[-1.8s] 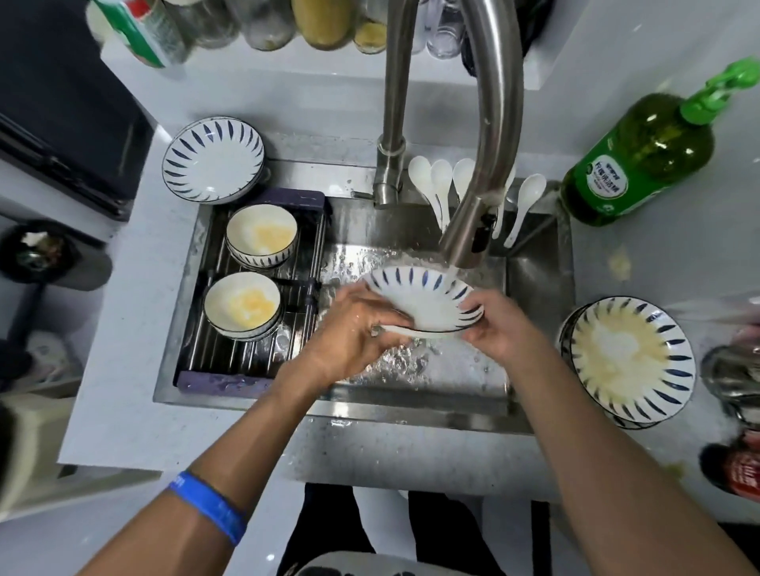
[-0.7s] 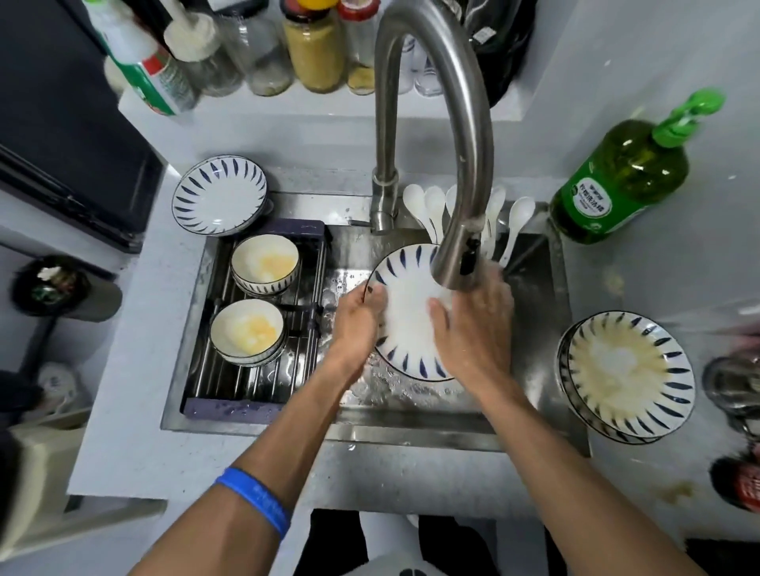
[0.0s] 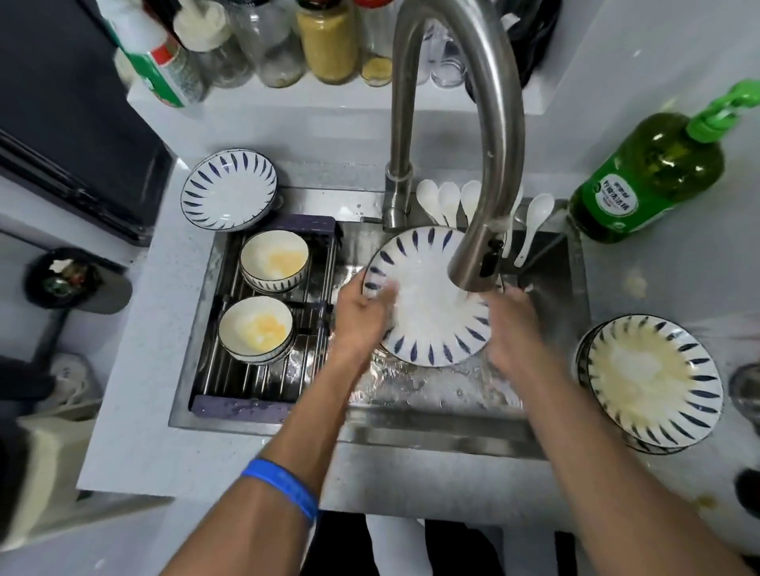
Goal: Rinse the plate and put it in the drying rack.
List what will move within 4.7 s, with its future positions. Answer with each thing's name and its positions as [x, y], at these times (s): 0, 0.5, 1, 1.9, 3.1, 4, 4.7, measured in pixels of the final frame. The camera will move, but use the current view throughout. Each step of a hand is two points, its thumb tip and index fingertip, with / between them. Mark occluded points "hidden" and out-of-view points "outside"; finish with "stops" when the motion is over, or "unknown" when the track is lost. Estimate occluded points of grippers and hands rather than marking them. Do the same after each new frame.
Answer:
white plate with blue petal rim: [430, 297] [461, 296] [442, 318] [266, 239] [235, 185] stops
white plate with blue petal rim: [654, 380] [654, 380] [654, 380] [654, 380] [654, 380] [564, 313] [440, 291]
left hand: [402, 296]/[376, 285] [420, 287]/[413, 290] [400, 309]/[402, 304] [213, 258]/[223, 243] [456, 303]/[470, 303] [479, 306]/[488, 304] [400, 298]/[392, 274]
right hand: [467, 289]/[468, 297] [481, 319]/[484, 301] [479, 317]/[469, 314] [336, 246]/[326, 240] [533, 341]/[521, 332] [618, 341]/[617, 330] [484, 322]/[485, 311]

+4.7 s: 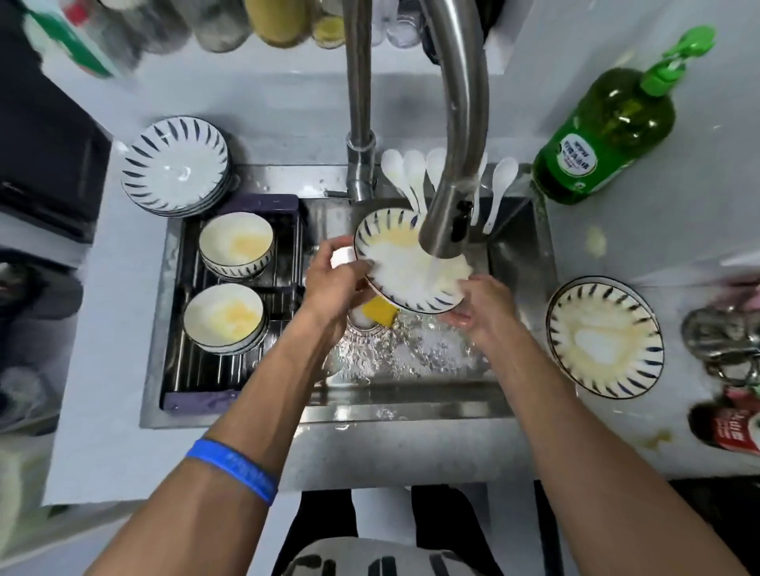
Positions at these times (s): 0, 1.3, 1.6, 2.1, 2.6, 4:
white plate with blue petal rim: [413, 261] [419, 272] [443, 277] [425, 272] [407, 263] [439, 292]
left hand: [373, 272]/[363, 248] [349, 286]/[356, 277] [357, 286]/[365, 277] [428, 279]/[423, 278] [354, 252]/[371, 256] [388, 273]/[392, 262]
right hand: [458, 290]/[459, 279] [448, 260]/[444, 249] [474, 266]/[464, 261] [440, 301]/[430, 285] [388, 292]/[383, 248] [465, 295]/[458, 291]

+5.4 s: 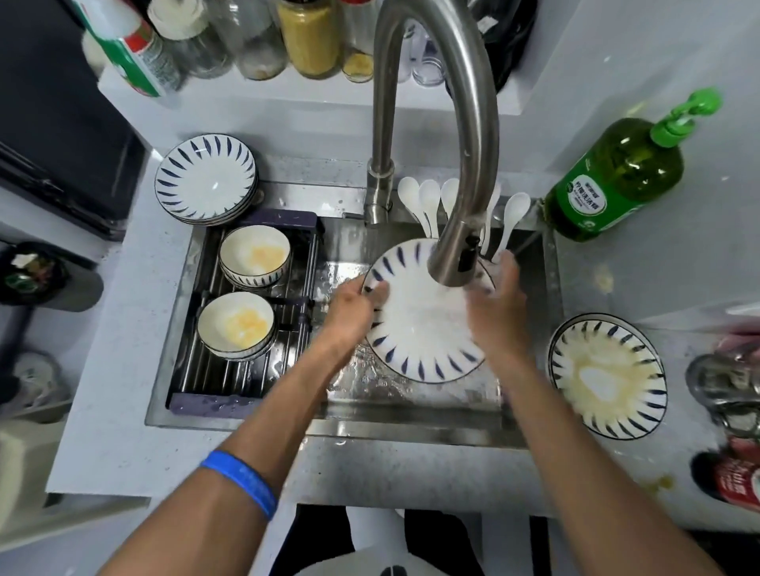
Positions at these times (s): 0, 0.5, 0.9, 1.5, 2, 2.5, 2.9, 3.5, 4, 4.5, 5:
white plate with blue petal rim: [429, 311] [446, 280] [431, 292] [440, 295] [469, 293] [446, 320] [411, 288] [423, 291] [442, 311] [435, 294] [408, 293]
left hand: [385, 277]/[387, 278] [412, 298]/[389, 301] [390, 292]/[368, 293] [402, 306]/[397, 307] [435, 249]/[428, 254] [387, 302]/[406, 308] [359, 272]/[382, 275] [384, 291]/[368, 293] [393, 290]/[372, 283] [388, 302]/[397, 309] [359, 287]/[370, 283]
right hand: [464, 280]/[471, 262] [474, 299]/[470, 281] [462, 291]/[458, 289] [470, 305]/[477, 290] [486, 321]/[490, 307] [401, 318]/[414, 275] [386, 310]/[391, 263] [460, 316]/[453, 309] [475, 296]/[468, 288] [471, 323]/[495, 288] [366, 313]/[368, 272]

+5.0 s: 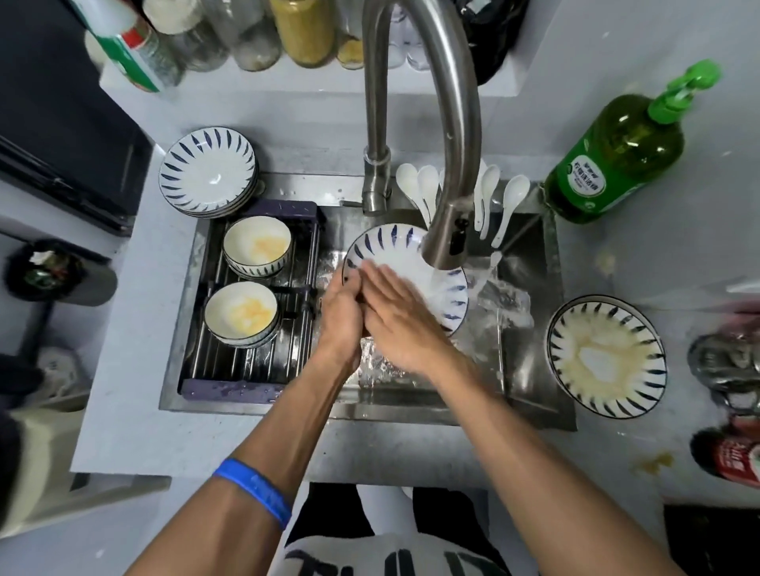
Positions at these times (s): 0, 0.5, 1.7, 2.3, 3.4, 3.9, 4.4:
white plate with blue petal rim: [406, 283] [424, 293] [412, 273] [428, 295] [432, 284] [415, 282] [424, 282]
left hand: [358, 278]/[369, 274] [441, 276]/[423, 248] [374, 233]/[380, 242] [391, 283]/[387, 274] [398, 280]/[385, 285] [379, 271]/[380, 260] [381, 289]/[378, 288]
right hand: [364, 302]/[366, 263] [441, 296]/[429, 286] [444, 271]/[443, 271] [445, 303]/[449, 263] [459, 260]/[461, 275] [441, 294]/[436, 291] [465, 292]/[462, 269]

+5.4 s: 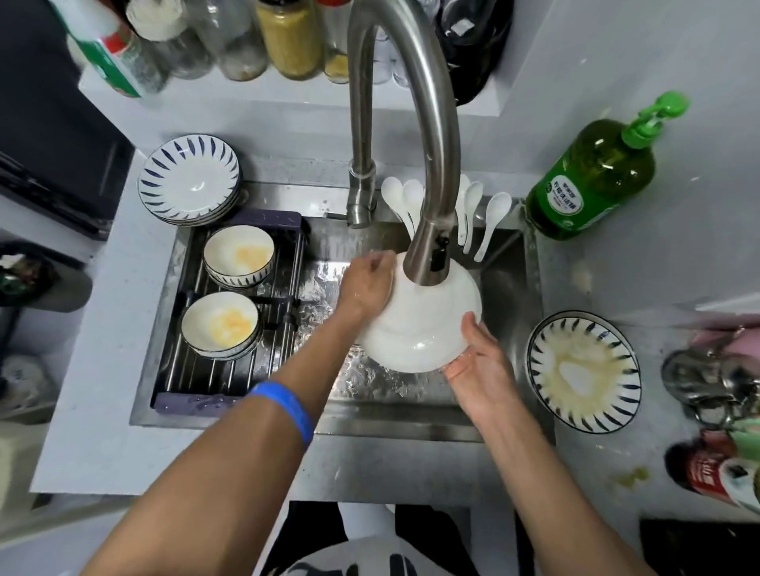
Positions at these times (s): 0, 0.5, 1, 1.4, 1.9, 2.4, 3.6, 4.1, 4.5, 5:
white plate with blue petal rim: [419, 314] [346, 302] [235, 244] [190, 178] stops
white plate with blue petal rim: [584, 373] [584, 373] [584, 373] [584, 373] [584, 373] [585, 373] [419, 284] [431, 308] [392, 295] [407, 300]
left hand: [393, 256]/[396, 269] [317, 318]/[310, 282] [185, 248]/[177, 228] [157, 215]/[169, 204] [199, 219]/[195, 204] [528, 363]/[532, 356] [366, 296]/[365, 280] [394, 317]/[395, 304] [356, 271]/[362, 277] [336, 311]/[345, 307]
right hand: [452, 315]/[441, 301] [360, 340]/[376, 316] [291, 247]/[302, 250] [238, 182]/[242, 190] [305, 220]/[296, 226] [614, 399]/[626, 398] [464, 305]/[464, 309] [470, 312]/[460, 322] [406, 312]/[407, 319] [436, 291]/[435, 289]

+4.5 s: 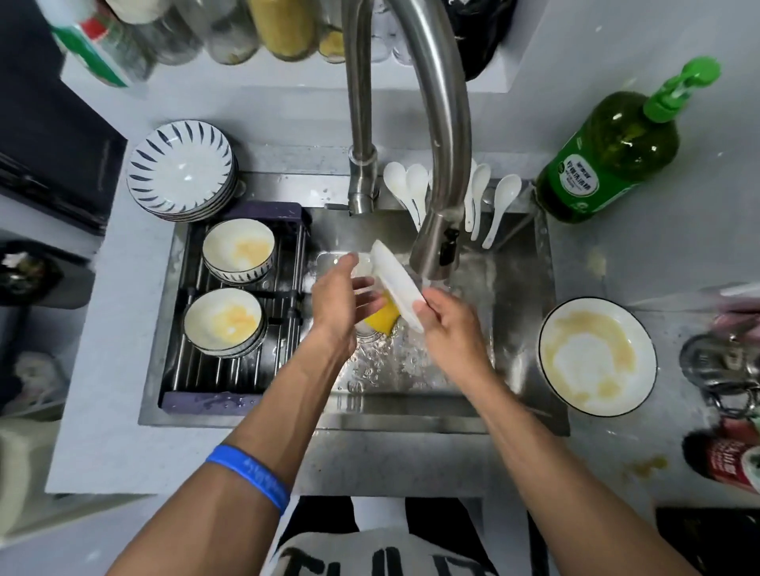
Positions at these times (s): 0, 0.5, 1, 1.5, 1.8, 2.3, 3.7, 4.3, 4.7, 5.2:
white plate with blue petal rim: [399, 286] [412, 293] [418, 329] [400, 279] [415, 294] [443, 290] [416, 296] [426, 281] [429, 273] [413, 314]
left hand: [361, 263]/[367, 268] [341, 304]/[350, 300] [352, 315]/[359, 308] [366, 271]/[370, 266] [360, 269]/[383, 279] [417, 276]/[398, 259] [375, 257]/[377, 256] [386, 283]/[383, 285] [379, 275]/[394, 275] [371, 279]/[375, 286]
right hand: [414, 304]/[415, 310] [445, 281]/[444, 279] [453, 315]/[450, 313] [386, 322]/[379, 286] [397, 308]/[394, 270] [487, 294]/[475, 281] [450, 270]/[461, 265] [481, 292]/[483, 281] [407, 296]/[409, 287] [444, 285]/[467, 246]

